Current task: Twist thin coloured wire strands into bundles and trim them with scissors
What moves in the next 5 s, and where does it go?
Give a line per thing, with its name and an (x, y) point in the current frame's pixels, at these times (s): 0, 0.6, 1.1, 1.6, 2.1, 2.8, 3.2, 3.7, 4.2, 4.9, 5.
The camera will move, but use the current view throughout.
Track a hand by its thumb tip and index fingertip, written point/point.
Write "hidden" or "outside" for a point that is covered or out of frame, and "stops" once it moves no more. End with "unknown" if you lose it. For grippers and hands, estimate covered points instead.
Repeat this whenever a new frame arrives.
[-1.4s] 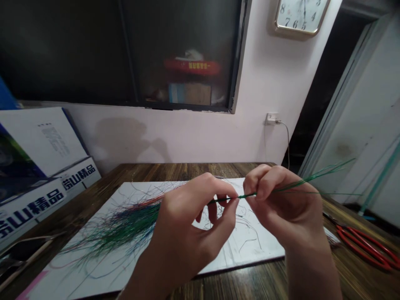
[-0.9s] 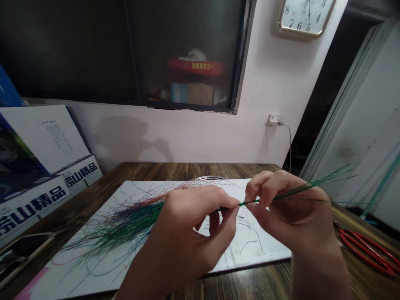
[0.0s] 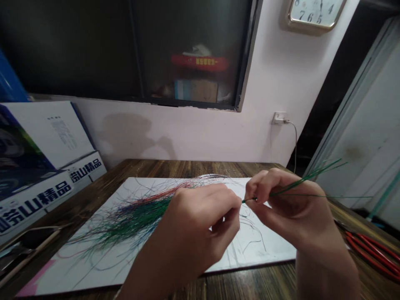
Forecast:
green wire bundle: (275, 193) (268, 187) (270, 185) (273, 185) (275, 190) (274, 194) (268, 186) (272, 190) (271, 189) (267, 183) (269, 180)
left hand: (233, 210)/(241, 222) (234, 205)/(239, 216) (240, 202)/(247, 208) (245, 199)/(248, 197) (241, 198)/(245, 202) (242, 204)/(245, 210) (233, 199)/(240, 203) (230, 197)/(241, 204) (228, 195)/(238, 187) (226, 193)/(237, 184) (228, 196)/(241, 207)
right hand: (249, 205)/(262, 208) (247, 202)/(259, 199) (251, 199)/(265, 195) (259, 191)/(269, 190) (255, 194)/(272, 194) (255, 201)/(274, 196) (248, 196)/(264, 187) (250, 200)/(266, 189) (246, 202)/(262, 188) (254, 187)/(270, 180) (256, 186)/(271, 179)

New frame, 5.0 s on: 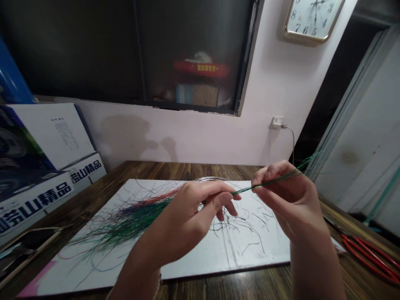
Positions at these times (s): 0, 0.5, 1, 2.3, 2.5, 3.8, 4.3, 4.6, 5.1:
green wire bundle: (267, 182) (281, 178) (288, 180) (268, 173) (272, 171) (277, 175) (275, 170) (217, 149) (203, 131)
left hand: (230, 197)/(242, 207) (229, 196)/(236, 206) (230, 192)/(237, 201) (225, 188)/(233, 188) (223, 191)/(231, 193) (223, 194)/(226, 203) (232, 191)/(229, 200) (232, 172)/(222, 175) (235, 173)/(226, 176)
right hand: (255, 188)/(269, 181) (242, 193)/(255, 188) (241, 190)/(252, 184) (277, 161)/(272, 156) (283, 163)/(284, 153) (310, 163)/(320, 166) (312, 157)/(316, 160) (250, 178)/(243, 181) (234, 194)/(232, 191)

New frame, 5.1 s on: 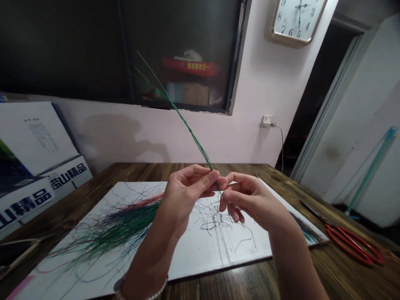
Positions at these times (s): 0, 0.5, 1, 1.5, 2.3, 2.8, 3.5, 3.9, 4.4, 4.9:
green wire bundle: (191, 132) (178, 137) (178, 170) (175, 167) (167, 162) (159, 159) (166, 169) (151, 178) (155, 181) (168, 184)
red-handled scissors: (342, 237) (342, 237) (342, 237) (342, 237) (341, 227) (344, 222) (255, 217) (218, 222) (214, 227) (222, 224)
left hand: (223, 174)/(215, 177) (212, 165)/(208, 168) (225, 172)/(219, 173) (226, 174)/(219, 173) (232, 177)/(222, 178) (231, 178)/(220, 179) (216, 168)/(209, 168) (214, 167)/(209, 168) (207, 164)/(201, 165) (231, 180)/(227, 180)
right hand: (223, 195)/(221, 191) (220, 198)/(219, 191) (232, 179)/(231, 178) (304, 207)/(306, 213) (345, 235)/(347, 233) (342, 227)/(341, 226) (232, 221)/(225, 228) (219, 242)/(213, 225) (218, 248)/(211, 234) (221, 234)/(224, 237)

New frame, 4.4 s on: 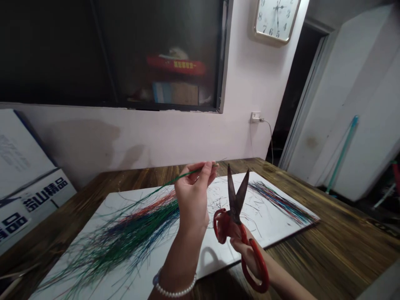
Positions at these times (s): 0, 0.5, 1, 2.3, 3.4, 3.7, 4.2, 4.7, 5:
green wire bundle: (162, 187) (175, 187) (179, 188) (191, 190) (192, 190) (182, 188) (180, 186) (206, 184) (216, 183)
red-handled scissors: (236, 223) (246, 218) (248, 216) (238, 224) (235, 224) (241, 217) (298, 208) (323, 205) (317, 207)
left hand: (214, 163)/(207, 165) (238, 176)/(234, 177) (240, 178)/(237, 180) (228, 188)/(225, 189) (227, 190)/(223, 190) (228, 184)/(223, 184) (233, 179)/(225, 176) (258, 197)/(247, 197) (256, 210)/(252, 208)
right hand: (231, 245)/(222, 232) (232, 230)/(236, 233) (232, 225)/(230, 230) (231, 241)/(232, 236) (229, 240)/(236, 241) (231, 228)/(238, 230) unknown

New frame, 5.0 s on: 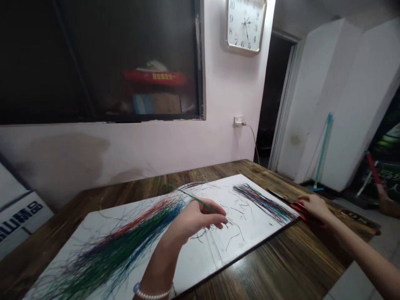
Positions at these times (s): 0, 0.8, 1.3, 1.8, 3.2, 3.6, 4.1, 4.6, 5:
green wire bundle: (191, 197) (185, 185) (159, 201) (157, 236) (172, 240) (172, 234) (183, 239) (185, 234) (171, 230)
red-handled scissors: (296, 207) (310, 225) stops
left hand: (228, 221)/(226, 219) (187, 212)/(185, 195) (158, 194)/(161, 197) (166, 216)/(164, 222) (160, 194)/(169, 195) (144, 189)/(152, 192) (193, 207)/(189, 204) (193, 206)/(189, 197) (175, 193)/(168, 186)
right hand: (295, 194)/(294, 192) (177, 186)/(174, 190) (156, 217)/(161, 222) (176, 201)/(174, 202) (196, 181)/(193, 191) (204, 176)/(207, 189) (188, 191)/(193, 198) (197, 183)/(196, 180) (214, 176)/(210, 174)

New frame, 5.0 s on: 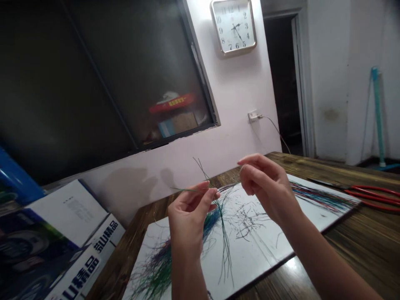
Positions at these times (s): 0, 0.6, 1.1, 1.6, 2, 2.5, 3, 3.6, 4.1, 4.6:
green wire bundle: (221, 215) (220, 207) (226, 202) (224, 203) (222, 199) (218, 197) (218, 196) (218, 194) (217, 192) (216, 191)
left hand: (216, 188)/(208, 184) (207, 186)/(199, 185) (219, 193)/(220, 192) (221, 194)/(222, 192) (218, 193)/(218, 192) (209, 188)/(212, 185) (207, 188)/(209, 187) (210, 190)/(207, 184) (207, 188)/(202, 187) (191, 186)/(186, 183)
right hand: (244, 168)/(241, 166) (218, 215)/(221, 215) (221, 211)/(229, 206) (219, 206)/(225, 207) (218, 207)/(219, 203) (217, 202)/(220, 205) (219, 199)/(220, 205) (220, 196)/(219, 204) (219, 195)/(222, 202) (224, 197)/(222, 199)

